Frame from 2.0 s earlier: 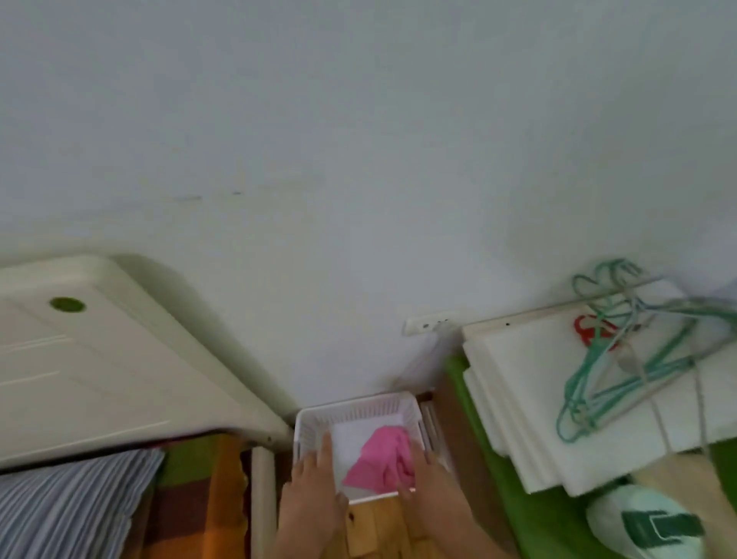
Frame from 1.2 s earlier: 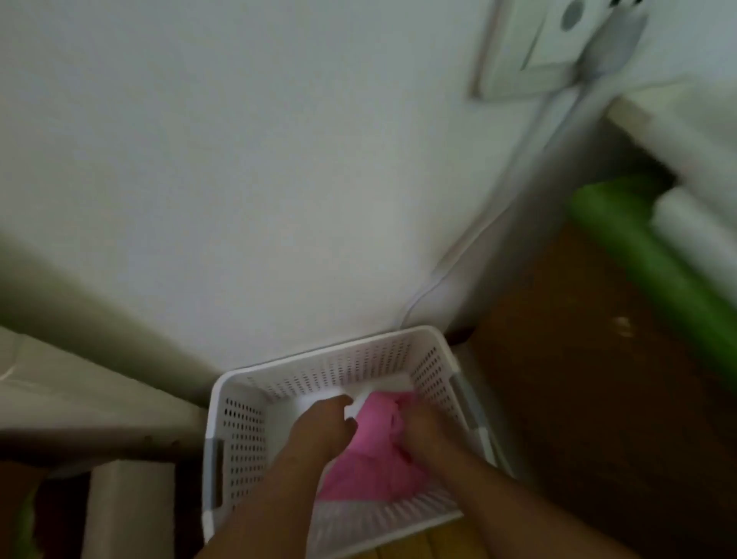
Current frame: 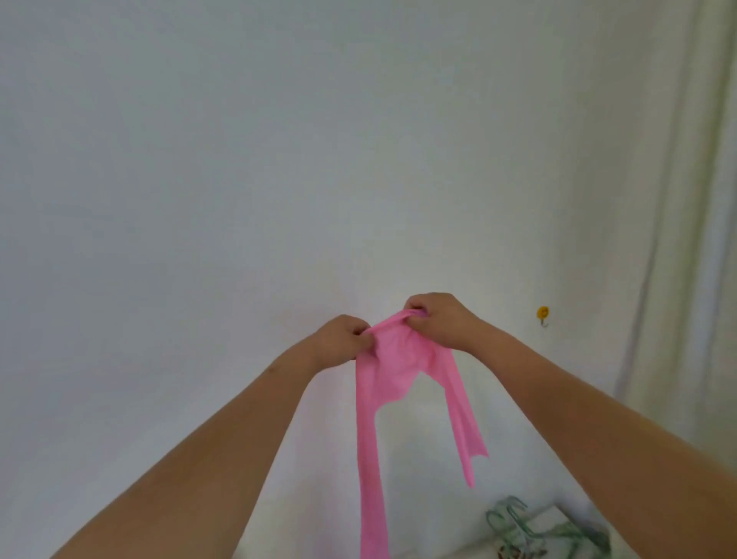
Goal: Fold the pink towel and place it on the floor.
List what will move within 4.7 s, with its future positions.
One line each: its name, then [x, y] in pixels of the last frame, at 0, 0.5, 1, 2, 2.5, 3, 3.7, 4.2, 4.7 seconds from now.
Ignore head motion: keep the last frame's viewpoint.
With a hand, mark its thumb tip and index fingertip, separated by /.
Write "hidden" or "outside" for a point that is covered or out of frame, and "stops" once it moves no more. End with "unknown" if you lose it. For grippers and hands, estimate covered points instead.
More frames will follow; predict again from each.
pink towel: [397, 363] [389, 377] [403, 390] [422, 392] [450, 408] [464, 400] [408, 435] [408, 474] [395, 493]
left hand: [365, 342]/[360, 354] [393, 336]/[393, 341] [393, 292]/[409, 286] [363, 282]/[384, 304] [400, 303]/[407, 321] [433, 299]/[448, 298] [383, 297]/[388, 284] [381, 322]/[391, 316] [386, 353]/[389, 339]
right hand: [412, 319]/[409, 324] [453, 300]/[459, 296] [461, 289]/[422, 334] [461, 266]/[448, 278] [489, 253]/[488, 264] [502, 247]/[487, 260] [430, 320]/[416, 313] [425, 294]/[418, 304] [412, 351]/[405, 347]

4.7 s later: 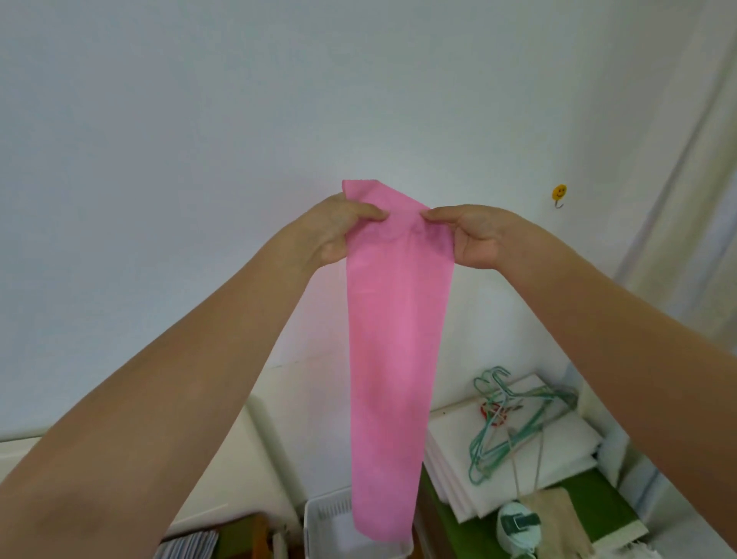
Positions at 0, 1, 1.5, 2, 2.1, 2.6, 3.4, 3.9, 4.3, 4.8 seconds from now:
pink towel: [394, 352] [403, 368] [390, 382] [396, 379] [399, 381] [382, 375] [412, 281] [455, 272] [476, 362] [451, 296]
left hand: [387, 221]/[391, 209] [371, 260]/[368, 255] [370, 272]/[369, 257] [377, 270]/[379, 256] [376, 279]/[389, 262] [367, 285]/[362, 280] [372, 94]/[378, 103] [441, 251]/[460, 264] [460, 282]/[477, 281] [446, 211]/[463, 211]
right hand: [416, 219]/[408, 216] [437, 242]/[440, 233] [455, 263]/[448, 256] [430, 263]/[427, 254] [434, 264]/[420, 249] [403, 284]/[400, 276] [459, 78]/[458, 95] [469, 34]/[472, 34] [503, 266]/[511, 288] [541, 209]/[472, 262]

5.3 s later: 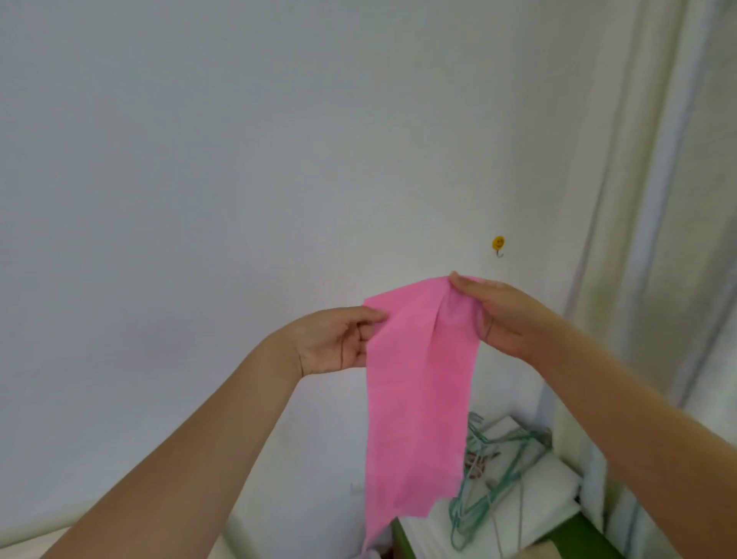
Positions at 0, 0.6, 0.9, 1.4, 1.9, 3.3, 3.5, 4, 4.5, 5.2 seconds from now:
pink towel: [418, 398] [529, 405] [590, 393] outside outside hidden hidden hidden hidden hidden
left hand: [386, 318]/[395, 319] [542, 305]/[552, 308] [597, 330]/[612, 309] outside outside unknown
right hand: [448, 281]/[437, 285] [599, 366]/[587, 370] [685, 364]/[673, 360] outside unknown

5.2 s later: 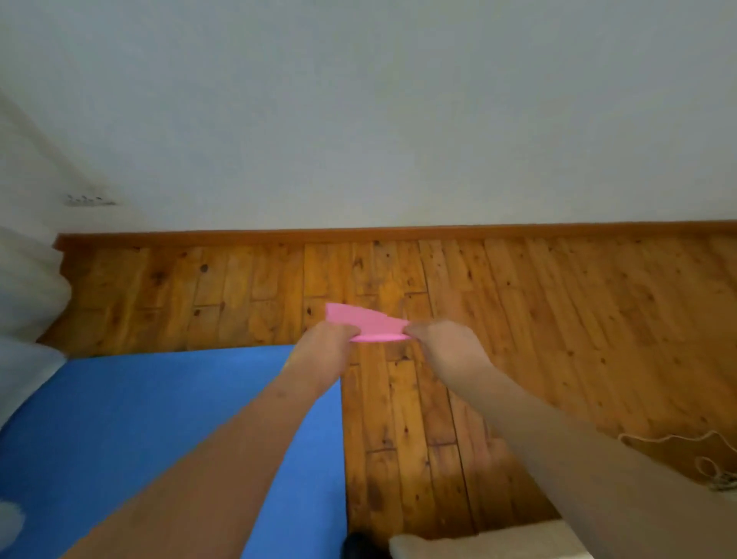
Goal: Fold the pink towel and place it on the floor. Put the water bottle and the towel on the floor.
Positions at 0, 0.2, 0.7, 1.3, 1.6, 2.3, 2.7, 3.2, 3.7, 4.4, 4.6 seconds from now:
pink towel: [366, 325] [369, 353] [368, 471] stops
left hand: [346, 342]/[360, 330] [363, 398]/[368, 388] unknown
right hand: [428, 344]/[405, 333] [420, 400]/[399, 385] [394, 522]/[408, 508] unknown

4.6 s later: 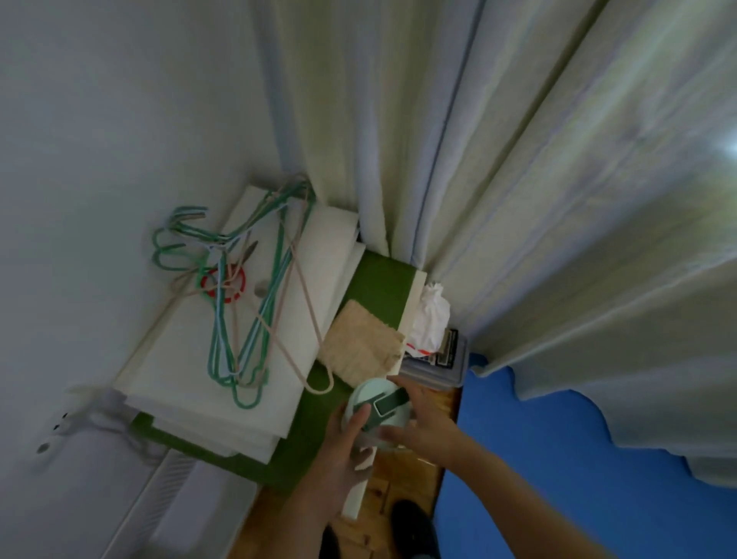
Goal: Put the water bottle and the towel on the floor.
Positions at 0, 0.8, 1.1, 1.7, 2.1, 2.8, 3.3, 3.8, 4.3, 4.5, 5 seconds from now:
pale green water bottle with dark green latch: [379, 411] [351, 424] [394, 412] outside hidden hidden hidden hidden outside outside outside
folded beige towel: [360, 343] [357, 344] [413, 338] outside hidden hidden hidden hidden outside outside outside
left hand: [372, 404]/[361, 400] [351, 418]/[361, 415] [384, 399]/[405, 408] outside unknown
right hand: [371, 425]/[382, 380] [377, 351]/[390, 342] [422, 348]/[423, 336] outside unknown

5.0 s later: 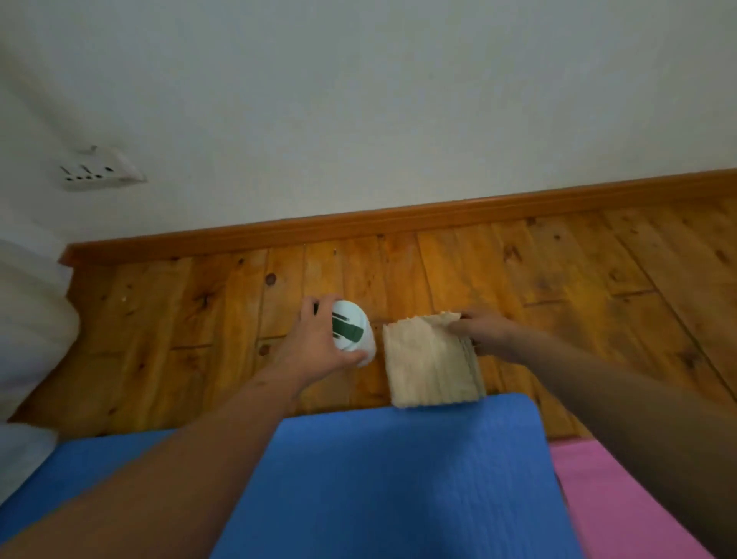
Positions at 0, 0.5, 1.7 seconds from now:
pale green water bottle with dark green latch: [350, 331] [370, 328] [360, 348]
folded beige towel: [432, 361] [433, 361] [457, 353]
left hand: [368, 355]/[342, 298] [384, 355]/[367, 296] [374, 373]/[356, 303]
right hand: [443, 330]/[441, 325] [460, 354]/[464, 355] [489, 348]/[495, 337]

